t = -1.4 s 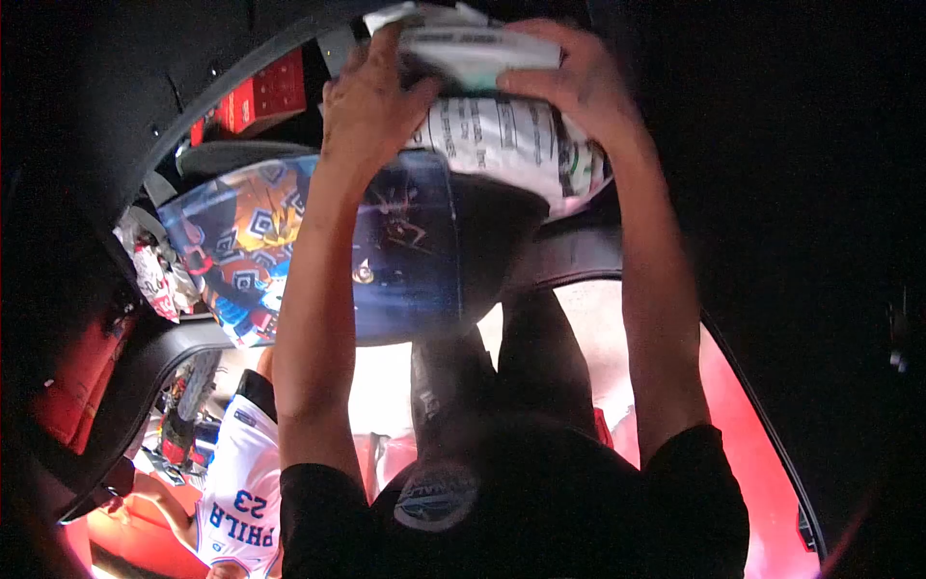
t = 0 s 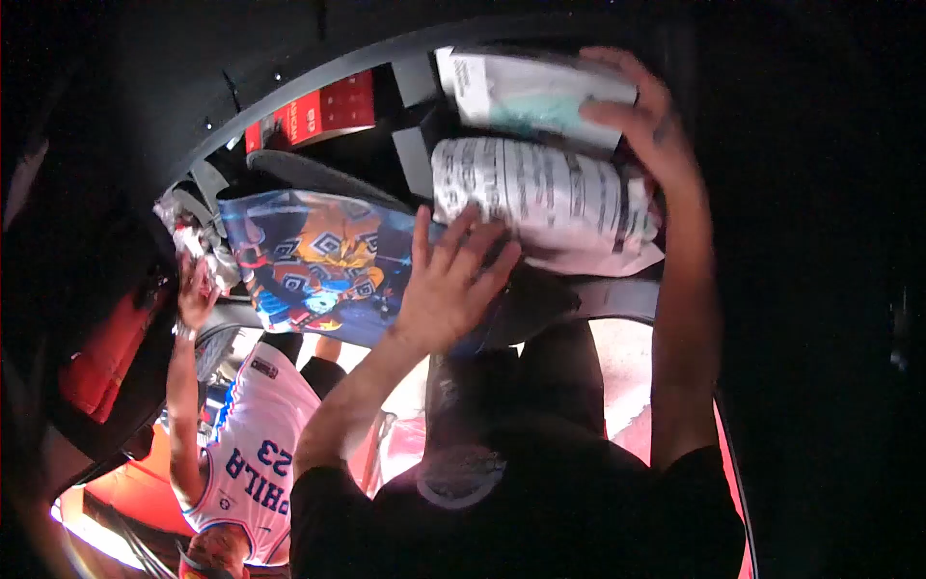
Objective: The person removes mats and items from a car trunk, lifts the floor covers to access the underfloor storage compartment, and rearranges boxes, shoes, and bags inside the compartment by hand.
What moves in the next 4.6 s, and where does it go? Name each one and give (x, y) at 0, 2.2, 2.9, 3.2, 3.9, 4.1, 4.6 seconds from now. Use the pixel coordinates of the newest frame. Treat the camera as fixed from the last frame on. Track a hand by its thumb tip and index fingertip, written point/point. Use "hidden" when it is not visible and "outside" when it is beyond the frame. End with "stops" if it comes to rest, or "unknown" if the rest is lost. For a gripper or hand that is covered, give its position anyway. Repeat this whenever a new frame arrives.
blue cartoon mat stacked with black mat: (379, 272) (272, 175) stops
white plastic bag with black and red print: (547, 206) hidden (548, 209) (547, 214) (579, 186) (586, 194) (613, 138)

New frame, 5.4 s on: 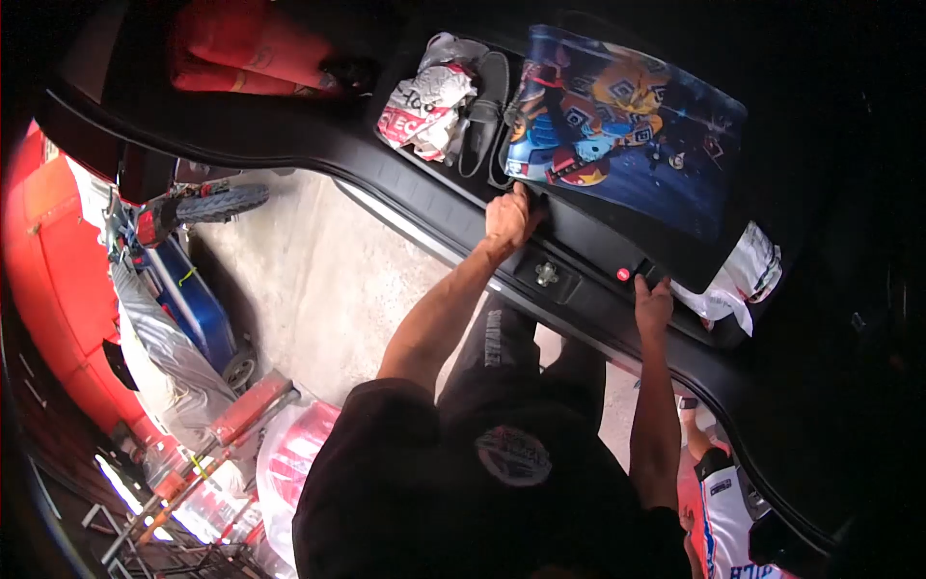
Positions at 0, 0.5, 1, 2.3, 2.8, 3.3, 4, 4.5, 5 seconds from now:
black carpet trunk mat: hidden hidden hidden hidden hidden (686, 41) (674, 28) (712, 7) outside
left hand: (539, 214)/(516, 194) (535, 213)/(520, 196) (536, 215)/(518, 196) (403, 93)/(382, 101) (403, 90)/(387, 102) (402, 98)/(384, 90) (543, 115)/(545, 81) (619, 1)/outside outside
right hand: (637, 274)/(661, 273) (638, 275)/(664, 268) (638, 277)/(659, 274) (642, 279)/(657, 274) (639, 272)/(654, 271) (645, 293)/(661, 291) (737, 82)/(757, 100) (759, 61)/(775, 73) (735, 2)/(738, 7)

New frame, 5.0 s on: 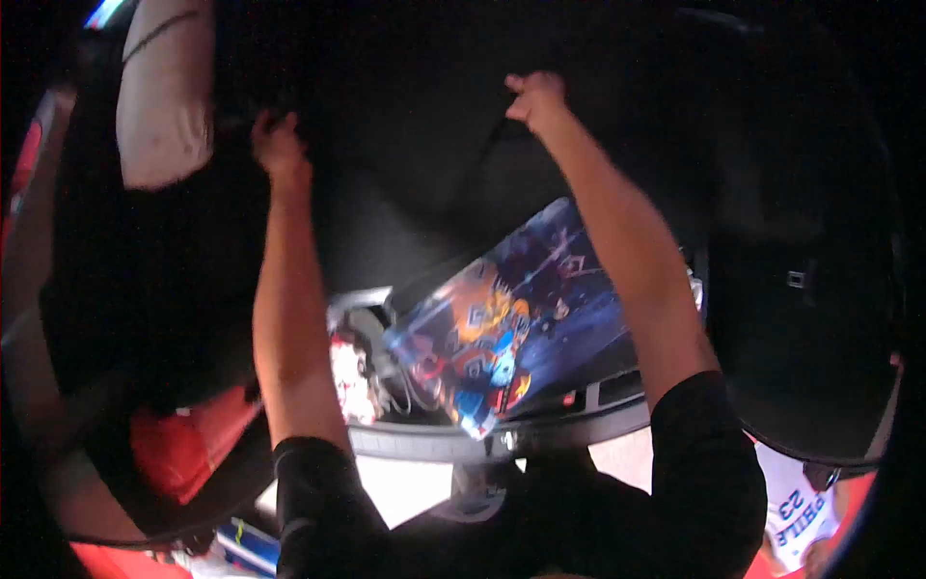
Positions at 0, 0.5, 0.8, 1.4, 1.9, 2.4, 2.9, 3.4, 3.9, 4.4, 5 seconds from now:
crumpled white and red plastic bag: (352, 376) (352, 376) (352, 376) (352, 376) (352, 376) (352, 376) (352, 376) (352, 376) (346, 375) (369, 380) (395, 376)
black carpet trunk mat: (412, 116) (451, 91) (466, 88) (450, 97) outside (412, 81) (432, 165) (283, 278) (346, 251) hidden hidden
left hand: (303, 113)/(282, 107) (429, 163)/(399, 160) (375, 219)/(342, 205) (327, 302)/(303, 286) (381, 81)/(382, 82) (452, 53)/(445, 50) (388, 382)/(387, 373) (224, 354)/(233, 365) (337, 399)/(311, 389) (378, 402)/(346, 388) (358, 396)/(317, 382)
right hand: (508, 74)/(515, 69) (550, 107)/(545, 79) (578, 79)/(563, 72) (619, 41)/(614, 39) outside (488, 67)/(486, 48) (507, 81)/(516, 53) (358, 255)/(333, 227) (369, 338)/(342, 320) (343, 362)/(328, 350) (352, 344)/(334, 332)

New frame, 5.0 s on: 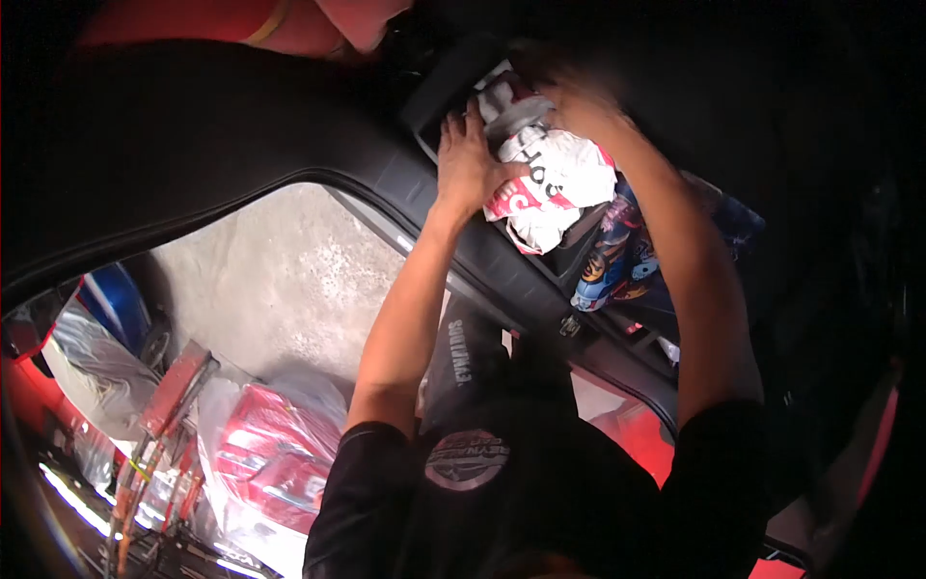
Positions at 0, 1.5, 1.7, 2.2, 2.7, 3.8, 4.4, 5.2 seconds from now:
blue cartoon mat stacked with black mat: (658, 258) (658, 258) (658, 258) (658, 258) (658, 258) (705, 259) (695, 325) (695, 325)
crumpled white and red plastic bag: (550, 181) (527, 153) stops
black floor cover panel with brown underside: hidden hidden hidden (701, 125) (701, 125) (739, 233) (714, 276) (700, 292)
left hand: (521, 167)/(472, 104) (418, 90)/(407, 60) (429, 99)/(401, 72) (445, 113)/(409, 88) (535, 59)/(519, 15) (716, 226)/(727, 203) (722, 244)/(735, 219) (764, 167)/(759, 158)
right hand: (547, 110)/(533, 79) (629, 326)/(642, 318) (640, 330)/(650, 326) (641, 330)/(653, 326) (630, 327)/(639, 321) (763, 313)/(764, 309) (762, 348)/(764, 338) (759, 364)/(763, 339)

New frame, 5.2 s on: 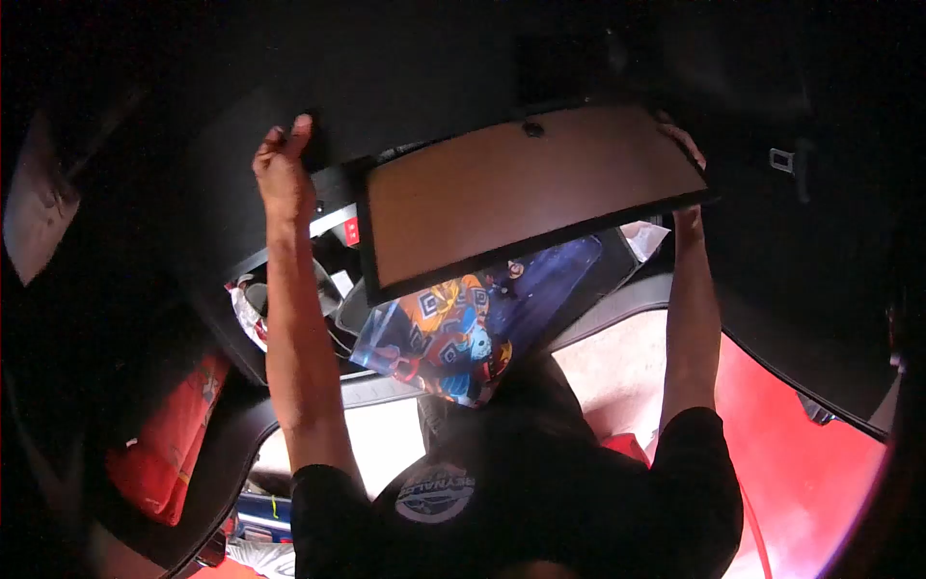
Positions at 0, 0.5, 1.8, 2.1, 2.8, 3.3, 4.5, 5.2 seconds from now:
black floor cover panel with brown underside: (528, 195) (529, 187) (388, 24) outside hidden hidden hidden hidden
left hand: (301, 119)/(295, 120) (253, 47)/(263, 56) (192, 310)/(173, 232) (207, 369)/(183, 309) unknown
right hand: (683, 174)/(663, 126) (679, 151)/(665, 125) (707, 97)/(711, 73) outside unknown

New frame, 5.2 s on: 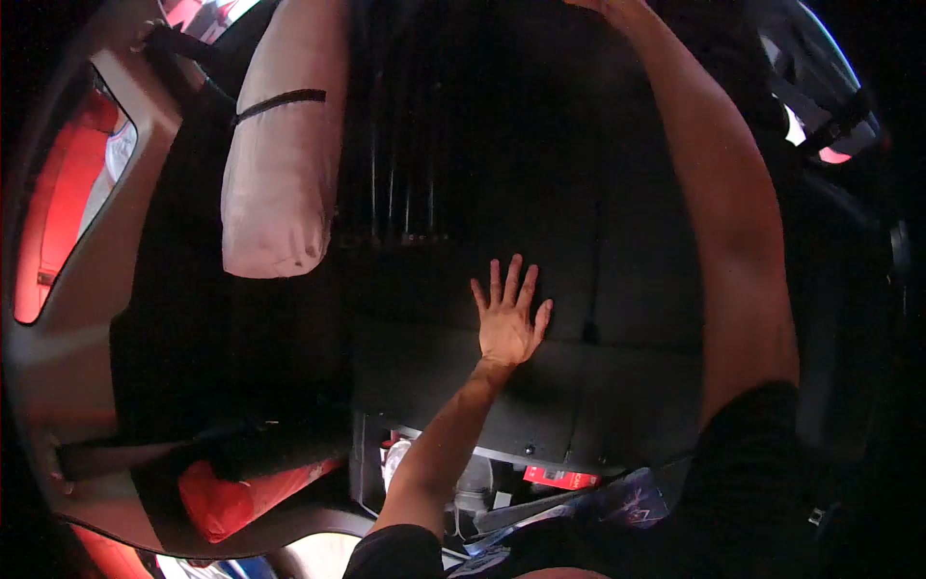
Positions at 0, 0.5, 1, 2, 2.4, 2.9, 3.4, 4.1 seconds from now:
blue cartoon mat stacked with black mat: (593, 510) (593, 510) (593, 510) (582, 532) (597, 523) (594, 536) (606, 519) hidden
gray box with red round sticker: hidden hidden hidden hidden hidden hidden (527, 578) outside
left hand: (548, 302)/(531, 266) (547, 303)/(531, 268) (544, 306)/(529, 273) (422, 486)/(421, 465) (513, 567)/(495, 541) outside/(518, 573) (528, 554)/(517, 538) (538, 545)/(542, 547)
right hand: outside (581, 7)/(574, 12) (596, 326)/(597, 300) (592, 559)/(607, 545) (646, 567)/(674, 559) (667, 563)/(695, 537) (726, 496)/(731, 485) (595, 578)/(603, 565)

